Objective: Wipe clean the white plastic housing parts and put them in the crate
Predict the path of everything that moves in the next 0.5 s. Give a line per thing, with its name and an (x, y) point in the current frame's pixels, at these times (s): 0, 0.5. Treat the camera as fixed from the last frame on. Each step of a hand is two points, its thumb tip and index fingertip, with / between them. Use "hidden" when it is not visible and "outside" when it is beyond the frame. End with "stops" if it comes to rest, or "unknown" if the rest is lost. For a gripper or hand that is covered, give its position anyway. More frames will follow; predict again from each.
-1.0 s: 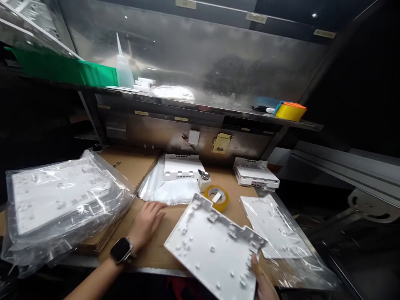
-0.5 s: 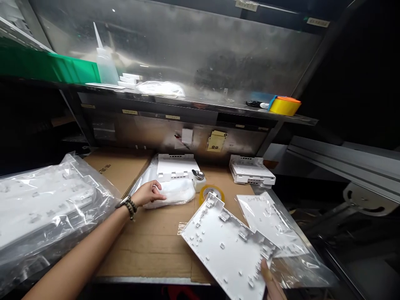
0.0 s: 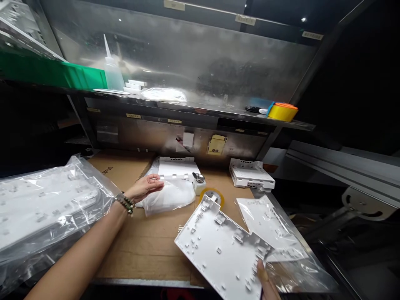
white plastic housing: (204, 257) (168, 265)
left hand: (164, 181)/(162, 181) (183, 216)/(179, 211)

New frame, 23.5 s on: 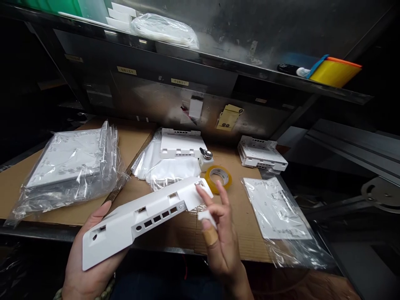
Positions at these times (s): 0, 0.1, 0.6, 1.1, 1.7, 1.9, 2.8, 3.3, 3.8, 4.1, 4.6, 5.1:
white plastic housing: (147, 217) (149, 217) (156, 213) (163, 219) (171, 214) (175, 212) (174, 209) (168, 212) (169, 214) (162, 214) (162, 217) (173, 213)
small white wipe: (206, 217) (195, 218) (216, 209) (229, 200) (247, 196) (231, 200) (172, 222) (214, 185) (216, 195) (207, 199) (210, 203) (216, 215)
right hand: (204, 221)/(202, 217) (196, 223)/(195, 217) (214, 212)/(211, 213) (232, 198)/(222, 196) (243, 201)/(245, 195) (232, 206)/(233, 200) (186, 217)/(181, 214) (214, 190)/(211, 188) (220, 201)/(214, 198) (209, 206)/(203, 204) (212, 209)/(206, 205) (221, 215)/(215, 211)

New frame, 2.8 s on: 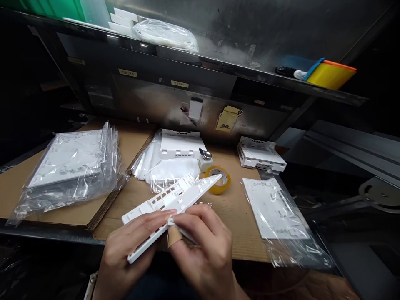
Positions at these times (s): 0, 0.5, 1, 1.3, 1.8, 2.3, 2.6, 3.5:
white plastic housing: (174, 208) (168, 211) (169, 212) (162, 213) (162, 215) (172, 212) (171, 191) (149, 206)
small white wipe: (171, 221) (213, 185) (214, 195) (206, 199) (209, 202) (215, 214) (168, 244) (224, 202)
left hand: (158, 235)/(174, 217) (154, 234)/(166, 219) (159, 220)/(159, 212) (156, 226)/(158, 218) (158, 229)/(161, 221) (131, 189)/(164, 179) (144, 172)/(172, 169) (108, 185)/(141, 174)
right hand: (185, 216)/(180, 213) (213, 190)/(210, 188) (218, 200)/(213, 197) (208, 205)/(202, 203) (211, 208)/(205, 205) (219, 214)/(214, 210) (177, 245)/(171, 239) (227, 206)/(224, 200)

